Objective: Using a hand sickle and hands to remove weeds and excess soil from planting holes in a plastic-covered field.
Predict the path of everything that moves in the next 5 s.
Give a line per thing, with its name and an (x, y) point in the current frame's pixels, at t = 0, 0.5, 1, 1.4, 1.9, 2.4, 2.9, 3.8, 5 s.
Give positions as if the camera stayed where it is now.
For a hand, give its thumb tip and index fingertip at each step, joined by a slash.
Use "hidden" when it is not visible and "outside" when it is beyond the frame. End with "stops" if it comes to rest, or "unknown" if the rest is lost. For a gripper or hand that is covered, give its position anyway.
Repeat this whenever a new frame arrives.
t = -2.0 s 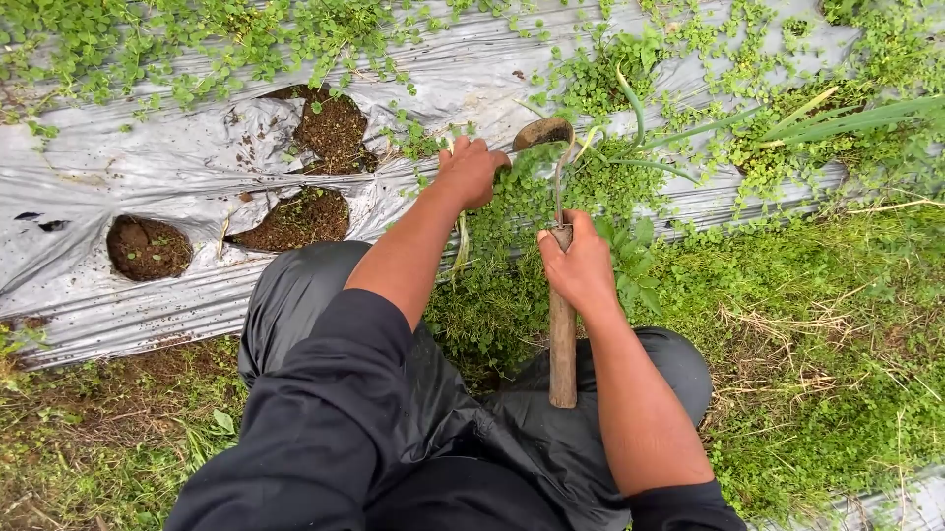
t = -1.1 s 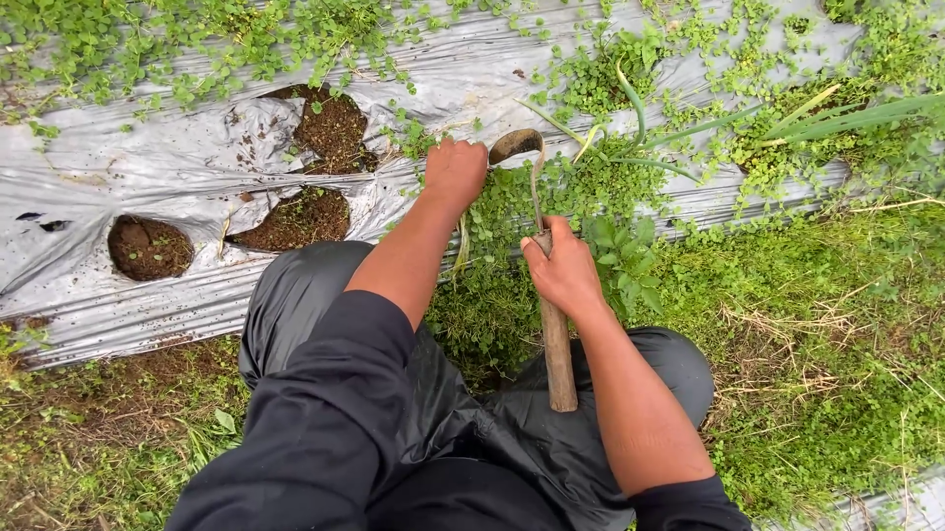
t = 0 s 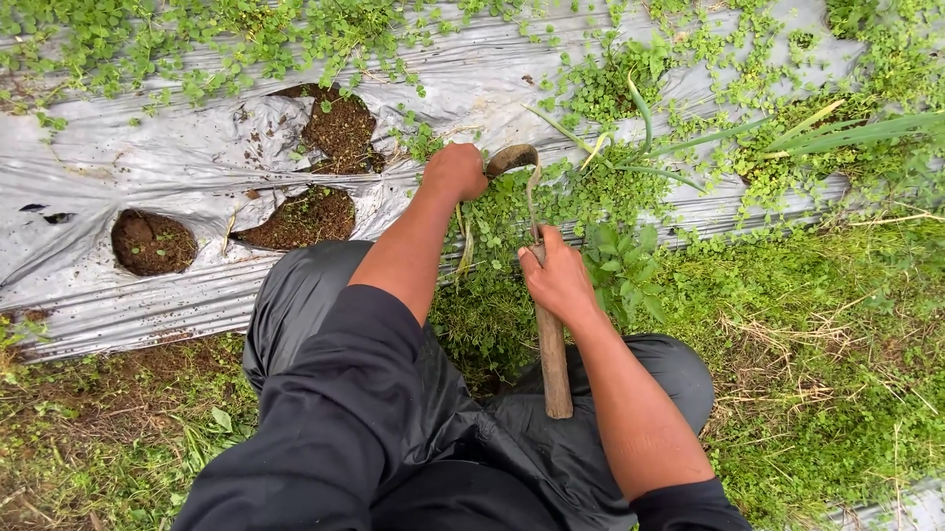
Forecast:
hand sickle with wooden handle: (539, 261) (538, 255) (540, 258) (534, 263) (542, 256) (563, 243) (562, 250) (558, 249) (553, 258)
left hand: (477, 185)/(473, 180) (478, 184)/(475, 180) (475, 180)/(472, 180) (479, 179)/(472, 178) (476, 181)/(473, 180) (497, 193)/(517, 179) (502, 204)/(503, 196) (496, 198)/(526, 192) (511, 177)/(496, 188)
right hand: (518, 253)/(530, 235) (520, 249)/(529, 227) (519, 252)/(529, 233) (519, 255)/(528, 236) (522, 252)/(531, 231) (546, 232)/(558, 215) (543, 238)/(558, 220) (538, 239)/(553, 219) (532, 252)/(543, 235)

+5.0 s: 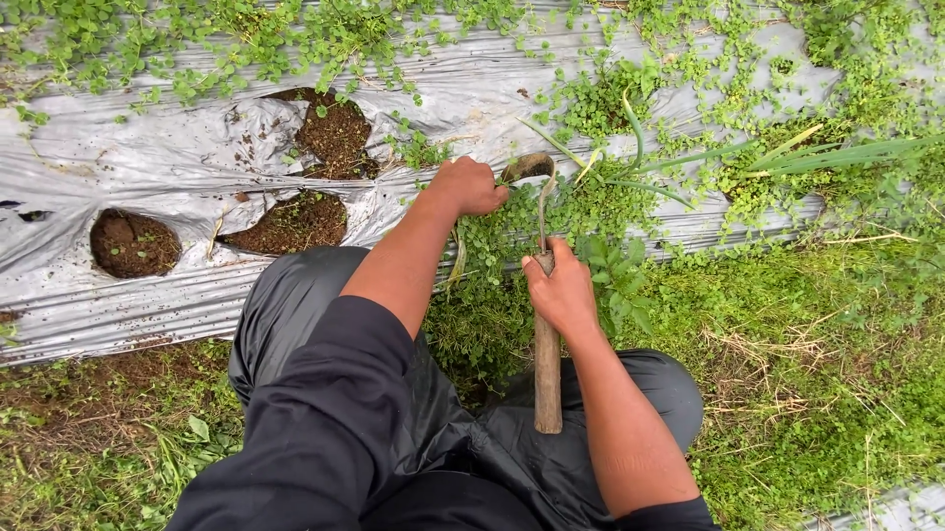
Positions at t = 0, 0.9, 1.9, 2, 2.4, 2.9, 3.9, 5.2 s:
left hand: (504, 189)/(488, 199) (477, 203)/(480, 195) (473, 205)/(478, 201) (474, 204)/(479, 201) (473, 203)/(477, 201) (471, 208)/(481, 201) (502, 231)/(505, 226) (475, 219)/(483, 209)
right hand: (524, 263)/(535, 248) (518, 265)/(536, 247) (511, 277)/(527, 259) (521, 266)/(536, 248) (531, 269)/(542, 249) (532, 270)/(539, 254) (541, 258)/(554, 239) (525, 268)/(532, 251)

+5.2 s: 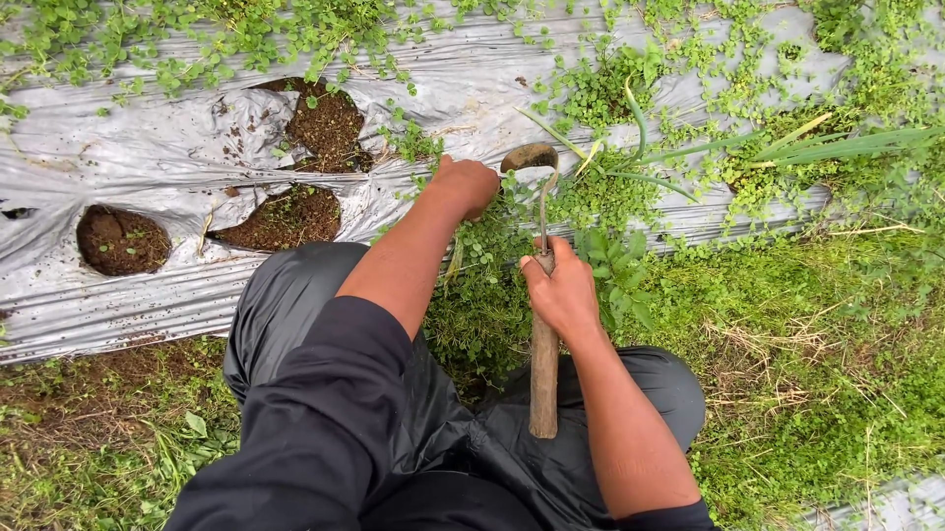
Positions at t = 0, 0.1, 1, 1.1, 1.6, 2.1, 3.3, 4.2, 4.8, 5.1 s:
hand sickle with wooden handle: (543, 268) (537, 277) (536, 276) (545, 269) (533, 281) (532, 281) (542, 273) (540, 278) (536, 276) (530, 284)
left hand: (474, 211)/(481, 201) (476, 220)/(482, 202) (478, 228)/(480, 207) (478, 227)/(480, 207) (477, 227)/(483, 205) (474, 228)/(478, 209) (499, 208)/(484, 201) (476, 200)/(480, 196) stops
right hand: (524, 263)/(532, 245) (521, 273)/(527, 259) (523, 269)/(530, 257) (529, 263)/(536, 249) (517, 277)/(521, 271) (515, 277)/(521, 274) (524, 269)/(532, 258) (533, 270)/(532, 263) (526, 267)/(527, 263) (523, 280)/(523, 276)

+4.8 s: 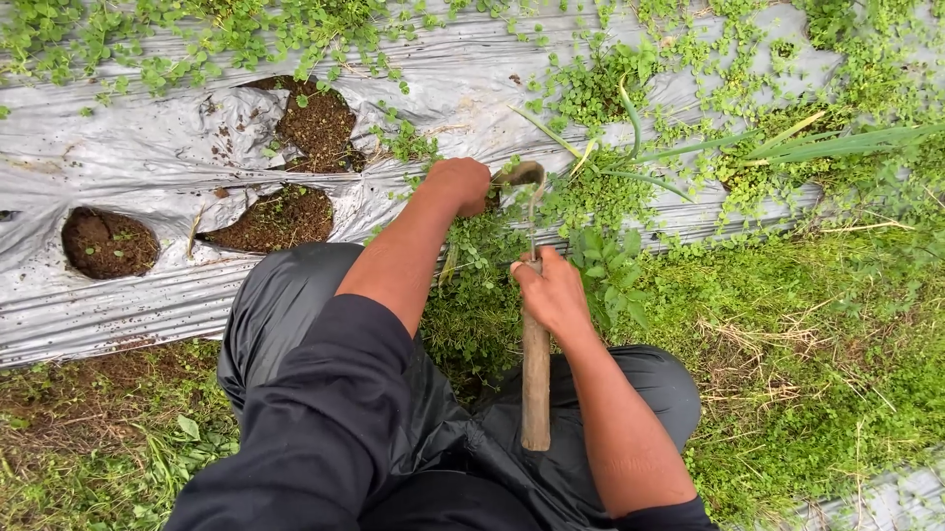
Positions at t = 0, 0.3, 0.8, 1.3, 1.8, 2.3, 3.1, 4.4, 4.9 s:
left hand: (472, 205)/(475, 200) (472, 205)/(474, 200) (462, 197)/(463, 189) (448, 177)/(454, 166) (486, 195)/(481, 172) (472, 201)/(472, 184) (454, 148)/(454, 135) (446, 177)/(446, 178) (449, 194)/(451, 186)
right hand: (522, 267)/(524, 262) (519, 280)/(520, 275) (519, 275)/(520, 269) (531, 267)/(529, 256) (535, 266)/(535, 253) (530, 266)/(530, 255) (533, 264)/(532, 253) (517, 259)/(520, 253) (505, 265)/(504, 256)

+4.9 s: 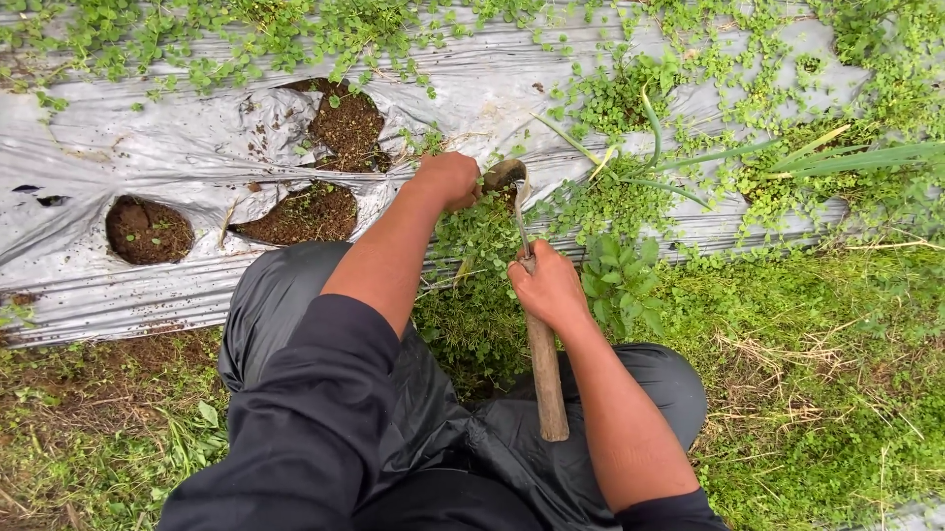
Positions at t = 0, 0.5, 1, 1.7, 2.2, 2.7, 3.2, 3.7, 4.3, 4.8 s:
hand sickle with wooden handle: (530, 273) (531, 272) (536, 270) (538, 270) (530, 274) (524, 276) (540, 264) (549, 259) stops
left hand: (468, 198)/(470, 191) (475, 218)/(477, 208) (491, 201)/(478, 197) (478, 191)/(478, 196) (473, 200)/(477, 199) (467, 215)/(472, 204) (462, 223)/(466, 208) (518, 169)/(487, 145) (505, 104)/(500, 86) (500, 231)/(513, 242)
right hand: (520, 267)/(520, 258) (513, 265)/(522, 259) (521, 262)/(528, 256) (520, 264)/(525, 255) (522, 268)/(522, 259) (506, 276)/(518, 262) (523, 257)/(529, 248) (532, 251)/(539, 241) stops

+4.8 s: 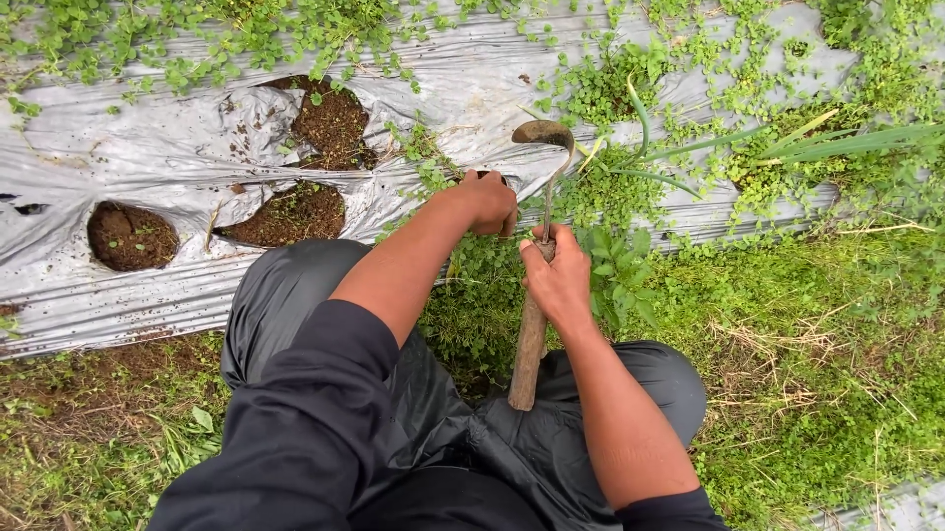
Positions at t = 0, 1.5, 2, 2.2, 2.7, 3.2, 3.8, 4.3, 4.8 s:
hand sickle with wooden handle: (543, 255) (527, 270) (539, 277) (549, 274) (552, 274) (552, 271) (548, 277) (546, 272) (534, 281)
left hand: (490, 227)/(503, 238) (478, 196)/(477, 194) (460, 224)/(463, 214) (504, 215)/(477, 203) (516, 206)/(480, 211) (508, 216)/(482, 215) (490, 203)/(487, 209) (488, 205)/(485, 206) (490, 212)/(485, 210)
right hand: (525, 246)/(531, 237) (513, 265)/(515, 259) (526, 272)/(529, 261) (537, 269)/(541, 258) (542, 266)/(548, 252) (542, 261)/(548, 247) (541, 268)/(544, 258) (530, 267)/(532, 257) (525, 276)/(530, 265)

